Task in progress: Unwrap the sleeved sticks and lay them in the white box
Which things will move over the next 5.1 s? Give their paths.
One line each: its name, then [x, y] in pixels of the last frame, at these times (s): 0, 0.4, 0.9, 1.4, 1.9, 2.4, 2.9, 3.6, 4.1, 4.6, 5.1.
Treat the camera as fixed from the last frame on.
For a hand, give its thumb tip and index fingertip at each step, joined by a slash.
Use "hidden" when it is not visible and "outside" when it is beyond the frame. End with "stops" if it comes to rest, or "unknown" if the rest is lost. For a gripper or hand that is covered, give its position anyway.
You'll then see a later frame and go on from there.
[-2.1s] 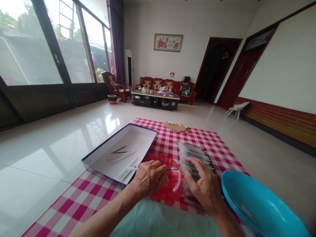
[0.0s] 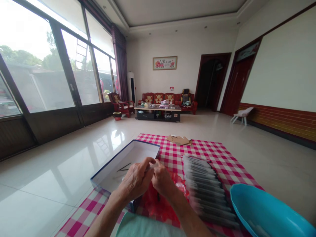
translucent pen barrel (sleeve): [138, 171] [157, 183] [174, 179] [190, 187] [180, 182] [177, 183] [177, 187] [176, 190] [177, 191] stops
thin black pen refill: [132, 169] [129, 177] stops
clear pen cap: hidden hidden [190, 175] [199, 171] [194, 187] [188, 183] [186, 182] [186, 184] [188, 184] stops
left hand: [152, 169]/[157, 165] [169, 182]/[171, 181] [172, 181]/[173, 183] [182, 184]/[185, 183] [172, 179]/[177, 178] [181, 189]/[185, 187] [179, 189]/[183, 182] [185, 189]/[186, 195] [186, 187]/[186, 203] [186, 190]/[188, 192] [187, 186]/[186, 201]
right hand: [154, 170]/[147, 168] [175, 183]/[172, 177] [193, 179]/[194, 171] [195, 177]/[201, 165] [196, 185]/[189, 188] [189, 182]/[189, 196] [186, 181]/[183, 180] [190, 181]/[184, 177] [192, 181]/[186, 176] [192, 180]/[185, 175] [194, 181]/[189, 175]

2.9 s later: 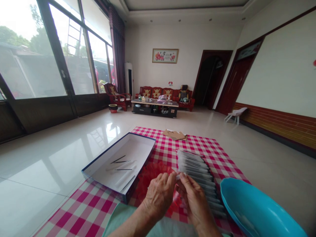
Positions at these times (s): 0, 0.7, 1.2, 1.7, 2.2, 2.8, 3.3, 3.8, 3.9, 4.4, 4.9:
translucent pen barrel (sleeve): [170, 180] [170, 183] [171, 184] [171, 184] [173, 184] [175, 187] [174, 182] [176, 187] [172, 183] [146, 163] [127, 166]
clear pen cap: [180, 176] [180, 177] [182, 178] [182, 177] [184, 178] [188, 176] [186, 175] [189, 177] [215, 167] [227, 174] hidden
left hand: [173, 182]/[177, 175] [179, 183]/[179, 188] [180, 181]/[179, 196] [180, 184]/[182, 185] [181, 180]/[180, 194] [180, 181]/[183, 190] [183, 183]/[184, 186] [184, 183]/[184, 199] [183, 180]/[182, 199] [153, 160]/[156, 159] [126, 166]/[128, 167]
right hand: [181, 174]/[177, 174] [184, 174]/[178, 171] [187, 175]/[181, 170] [186, 173]/[180, 168] [189, 175]/[184, 168] [194, 171]/[182, 168] [187, 176]/[184, 171] [196, 174]/[193, 172] [211, 170]/[206, 169] [226, 178]/[226, 174] [231, 207]/[229, 205]

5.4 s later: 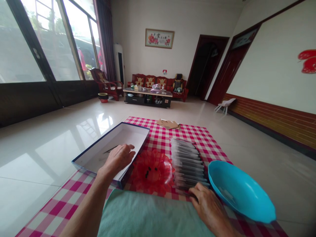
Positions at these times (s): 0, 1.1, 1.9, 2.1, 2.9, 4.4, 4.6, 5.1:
translucent pen barrel (sleeve): [190, 194] [178, 175] [152, 163] [151, 164] [149, 165] [148, 166] [148, 165] [144, 165]
clear pen cap: [180, 192] [176, 163] [135, 161] [135, 165] [132, 166] [132, 166] [132, 166] hidden
left hand: [133, 152]/[134, 149] [176, 179]/[186, 175] [166, 165]/[166, 164] [167, 165]/[166, 166] [164, 164]/[162, 169] [164, 165]/[161, 170] [164, 165]/[160, 170] [161, 162]/[158, 167]
right hand: [195, 196]/[189, 196] [179, 160]/[176, 159] [173, 162]/[170, 165] [172, 163]/[170, 166] [171, 163]/[167, 166] [170, 164]/[168, 166] [170, 164]/[167, 164] [169, 166]/[167, 164]

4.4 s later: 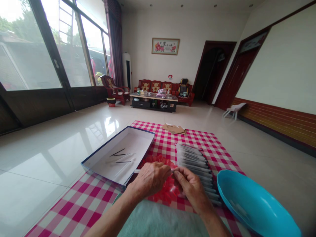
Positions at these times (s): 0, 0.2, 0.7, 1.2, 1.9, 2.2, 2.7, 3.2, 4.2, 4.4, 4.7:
translucent pen barrel (sleeve): [154, 171] [153, 171] [150, 170] [150, 171] [152, 168] [151, 170] [158, 164] [158, 165] [144, 171] [144, 170] [145, 168]
thin black pen refill: hidden hidden hidden hidden hidden hidden hidden hidden [181, 164] [181, 155] [143, 156]
clear pen cap: [138, 171] [137, 171] hidden hidden [135, 166] [135, 169] [144, 161] [144, 162] [130, 173] [132, 171] [132, 168]
left hand: [170, 171]/[166, 176] [169, 171]/[166, 177] [166, 168]/[164, 173] [167, 170]/[166, 172] [163, 171]/[162, 176] [165, 172]/[164, 177] [172, 168]/[172, 170] [171, 169]/[170, 173] [159, 169]/[161, 169] [159, 168]/[161, 169] [162, 167]/[164, 168]
right hand: [176, 171]/[173, 173] [176, 170]/[172, 171] [175, 173]/[173, 171] [172, 173]/[170, 171] [178, 170]/[175, 172] [176, 171]/[175, 171] [179, 170]/[176, 170] [178, 171]/[174, 170] [194, 167]/[191, 167] [191, 158]/[189, 158] [158, 153]/[153, 154]

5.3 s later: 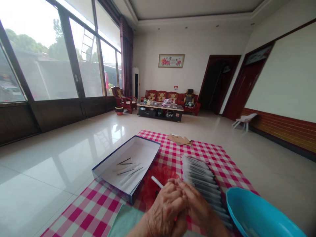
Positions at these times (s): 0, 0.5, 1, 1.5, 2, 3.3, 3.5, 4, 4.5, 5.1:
translucent pen barrel (sleeve): [165, 189] [182, 188] [180, 180] [180, 182] [181, 183] [135, 168] [135, 169] [132, 173] [129, 177] [129, 177]
clear pen cap: [156, 181] [180, 175] [192, 176] [191, 182] [191, 179] [255, 206] [250, 214] [255, 222] stops
translucent pen with black tip: hidden hidden hidden hidden hidden [208, 219] [208, 219] [208, 219] [206, 219] [202, 206]
left hand: [183, 211]/[191, 215] [190, 221]/[200, 227] [182, 181]/[183, 182] [181, 183]/[182, 184] [182, 185]/[186, 174] [141, 164]/[142, 163] [137, 168]/[136, 173] [149, 166]/[149, 169] [160, 171]/[158, 179] [172, 181]/[170, 190]
right hand: [180, 181]/[172, 180] [182, 179]/[180, 177] [188, 178]/[186, 178] [190, 182]/[185, 182] [193, 176]/[190, 174] [247, 202]/[244, 201] [246, 209]/[246, 212] [198, 216]/[188, 215] [192, 216]/[186, 214] [197, 201]/[195, 203]

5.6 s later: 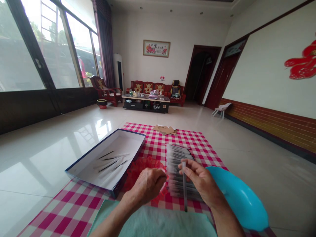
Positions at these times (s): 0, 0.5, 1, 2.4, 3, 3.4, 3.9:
translucent pen with black tip: [185, 186] [174, 188] [153, 168] [143, 171] [142, 171] stops
left hand: [163, 178]/[164, 186] [175, 188]/[184, 185] [159, 169]/[161, 168] [155, 171]/[156, 171] stops

